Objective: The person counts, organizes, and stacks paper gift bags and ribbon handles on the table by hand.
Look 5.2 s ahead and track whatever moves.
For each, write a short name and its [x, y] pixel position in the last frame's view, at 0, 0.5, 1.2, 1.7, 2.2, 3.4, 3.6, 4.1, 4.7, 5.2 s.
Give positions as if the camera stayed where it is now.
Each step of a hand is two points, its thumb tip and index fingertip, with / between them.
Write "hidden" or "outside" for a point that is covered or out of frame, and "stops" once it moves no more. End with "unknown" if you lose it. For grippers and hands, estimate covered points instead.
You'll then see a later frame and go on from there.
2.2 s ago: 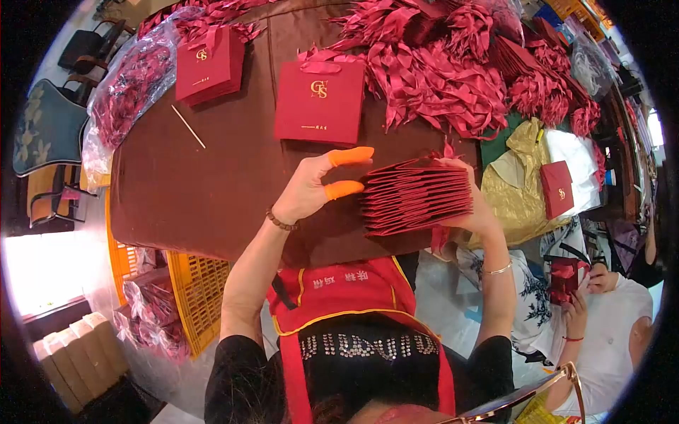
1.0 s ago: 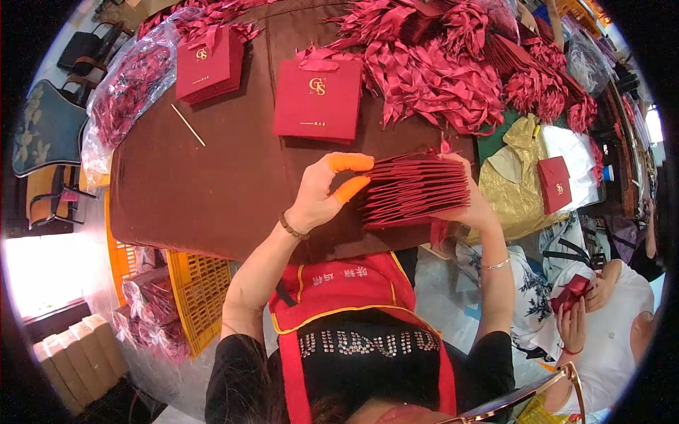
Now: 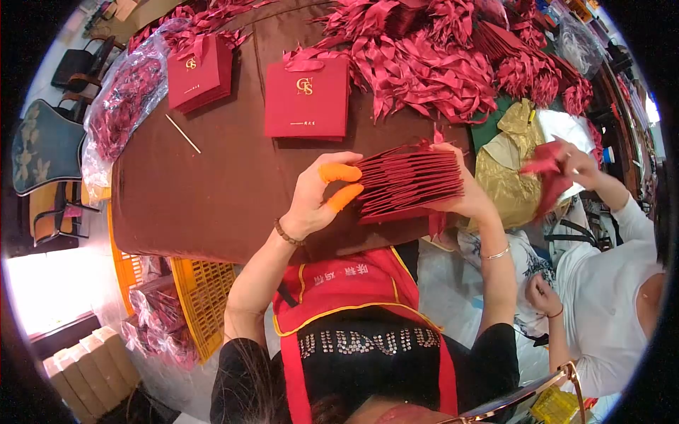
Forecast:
stack of red gift bags: [410, 183] [411, 184] [408, 181] [406, 178] [407, 183] [408, 185] [409, 185] [396, 178] [426, 193] [421, 188]
left hand: [358, 192]/[354, 174] [361, 205]/[356, 176] [389, 225]/[355, 141] [371, 219]/[348, 190] [371, 231]/[368, 228] [385, 226]/[355, 147] [398, 223]/[365, 146] [387, 205]/[365, 152] [397, 205]/[404, 171] [399, 206]/[408, 173]
right hand: [426, 205]/[435, 145] [427, 211]/[433, 146] [425, 204]/[439, 138] [425, 207]/[439, 139] [428, 210]/[439, 141] [426, 212]/[436, 153] [423, 204]/[448, 146] [411, 200]/[428, 157] [418, 210]/[438, 154] [414, 209]/[431, 170]

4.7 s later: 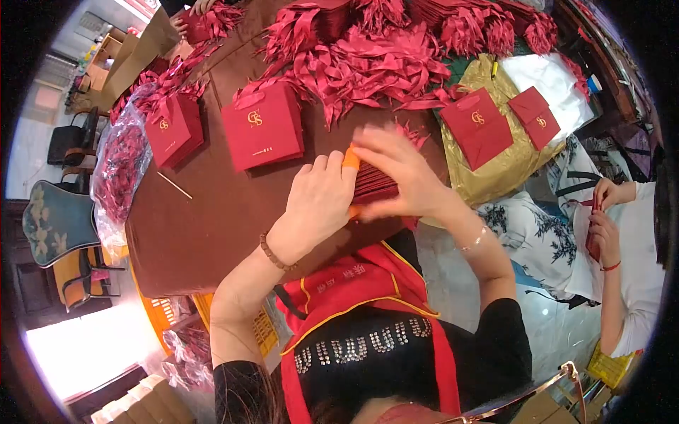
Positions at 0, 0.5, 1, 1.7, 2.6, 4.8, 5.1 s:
stack of red gift bags: [372, 182] [371, 181] [344, 189] [376, 177] [382, 183] [325, 204] [288, 213]
left hand: [353, 202]/[346, 168] [355, 202]/[350, 169] [347, 233]/[288, 158] [352, 209]/[354, 152] [356, 205]/[352, 171] [285, 226]/[279, 206] [266, 237]/[262, 212]
right hand: [368, 201]/[365, 143] [371, 201]/[377, 159] [367, 202]/[376, 159] [376, 198]/[383, 155] [378, 203]/[384, 155] [351, 211]/[353, 182] [327, 188]/[300, 192]

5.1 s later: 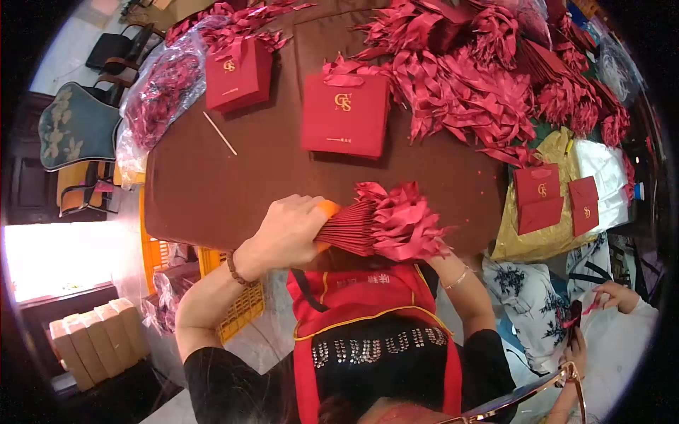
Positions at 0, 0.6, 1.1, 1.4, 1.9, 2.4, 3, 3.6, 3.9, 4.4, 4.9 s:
stack of red gift bags: [361, 226] [298, 234] [256, 222] [225, 190] [236, 142] [236, 152] [222, 144] [216, 147] stops
stack of red gift bags: [345, 114] [345, 114] [345, 114] [345, 114] [345, 114] [345, 114] [345, 114] [345, 114] [345, 113] [337, 109] [370, 104]
thin wooden stick: [220, 134] [220, 134] [220, 134] [220, 134] [216, 129] [173, 144] [171, 156] stops
left hand: [325, 239]/[331, 213] [273, 255]/[264, 229] [242, 241]/[226, 211] [209, 197]/[205, 171] [203, 132]/[211, 123] [177, 165]/[180, 149] [211, 140]/[212, 131] [190, 135]/[176, 114] [306, 121]/[296, 104] [314, 121]/[314, 111] [326, 154]/[317, 100]
right hand: [400, 209]/[372, 202] [345, 218]/[316, 221] [285, 208]/[275, 197] [247, 197]/[261, 162] [249, 149]/[254, 135] [250, 154]/[254, 142] [233, 155]/[244, 150] [380, 127]/[398, 122] [363, 122]/[385, 113] [346, 112]/[374, 98] [394, 122]/[371, 107]

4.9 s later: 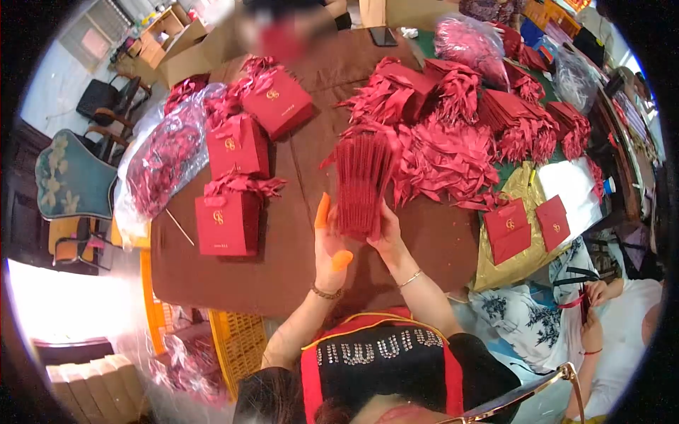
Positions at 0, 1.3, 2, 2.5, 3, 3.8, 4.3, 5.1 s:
stack of red gift bags: [362, 185] [382, 207] [373, 203] [374, 207] [389, 222] [397, 235] [378, 235] [402, 251]
left hand: [344, 242]/[327, 195] [371, 260]/[369, 227] [361, 258]/[367, 232] [363, 260]/[370, 231] [379, 233]/[364, 182] [375, 253]/[390, 202] [371, 267]/[329, 202] [386, 265]/[398, 212]
right hand: [382, 199]/[363, 187] [402, 218]/[377, 205] [392, 215]/[370, 207] [391, 216]/[372, 210] [400, 231]/[395, 209] [421, 225]/[415, 204] [414, 224]/[409, 201] [401, 262]/[411, 235]

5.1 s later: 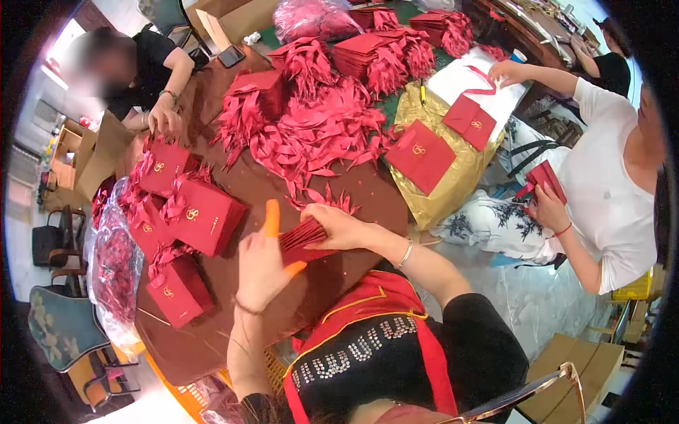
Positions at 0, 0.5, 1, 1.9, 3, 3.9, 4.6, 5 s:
stack of red gift bags: [302, 240] [319, 233] [295, 223] [303, 211] [314, 208] [317, 204] [363, 178] [405, 162]
flat red gift bag with gold logo: [421, 156] [418, 161] [384, 164] hidden hidden hidden hidden hidden
left hand: [295, 260]/[269, 210] [304, 252]/[293, 233] [284, 220]/[284, 204] [296, 206]/[284, 190] [269, 223]/[269, 203] [308, 213]/[282, 155] [357, 161]/[344, 124] [401, 154]/[391, 131]
right hand: [310, 249]/[304, 220] [422, 154]/[437, 132] [402, 154]/[400, 143] [355, 186]/[326, 187] [315, 227]/[308, 204] [381, 179]/[377, 170] [438, 165]/[433, 145] [409, 174]/[428, 154]

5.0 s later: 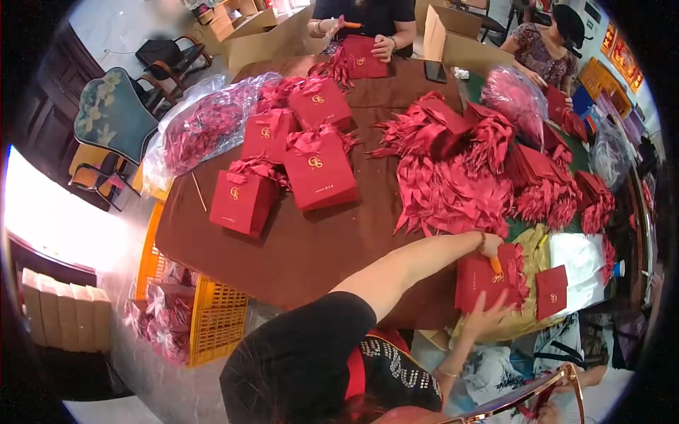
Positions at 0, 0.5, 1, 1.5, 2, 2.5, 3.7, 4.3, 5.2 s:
stack of red gift bags: [436, 126] [436, 126] [436, 126] [436, 126] [436, 126] [438, 120] [404, 165] [358, 230] [365, 249]
left hand: [494, 273]/[500, 248] [498, 276]/[525, 247] [494, 277]/[513, 268] [356, 191]/[346, 167] [398, 118]/[399, 107] [420, 122]/[411, 117] [385, 202]/[387, 160] [358, 250]/[338, 198] [336, 258]/[348, 221]
right hand: [487, 294]/[511, 292] [481, 288]/[502, 287] [484, 296]/[507, 294] [464, 283]/[486, 274] [463, 141]/[461, 143] [450, 123]/[445, 135] [421, 201]/[441, 161] [373, 252]/[375, 210] [381, 273]/[401, 227]

